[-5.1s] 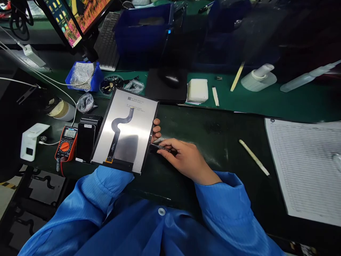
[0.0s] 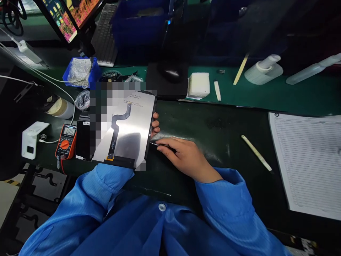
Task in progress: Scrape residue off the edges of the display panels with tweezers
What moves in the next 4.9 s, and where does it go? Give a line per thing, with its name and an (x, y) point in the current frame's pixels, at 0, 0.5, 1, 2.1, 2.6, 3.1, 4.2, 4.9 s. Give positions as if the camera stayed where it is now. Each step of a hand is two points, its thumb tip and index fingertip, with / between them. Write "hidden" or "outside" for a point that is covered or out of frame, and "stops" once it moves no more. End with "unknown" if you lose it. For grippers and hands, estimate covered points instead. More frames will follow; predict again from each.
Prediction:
left hand: (143, 108)/(155, 117) (136, 107)/(153, 116) (139, 108)/(153, 116) (139, 110)/(152, 116) (136, 110)/(152, 113) (136, 109)/(150, 112) (135, 108)/(152, 112) (135, 106)/(150, 113)

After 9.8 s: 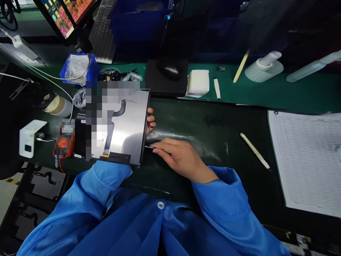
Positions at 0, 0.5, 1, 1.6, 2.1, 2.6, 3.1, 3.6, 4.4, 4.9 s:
left hand: (133, 108)/(145, 105) (131, 104)/(145, 107) (124, 101)/(144, 105) (128, 103)/(143, 105) (122, 100)/(143, 105) (118, 101)/(143, 105) stops

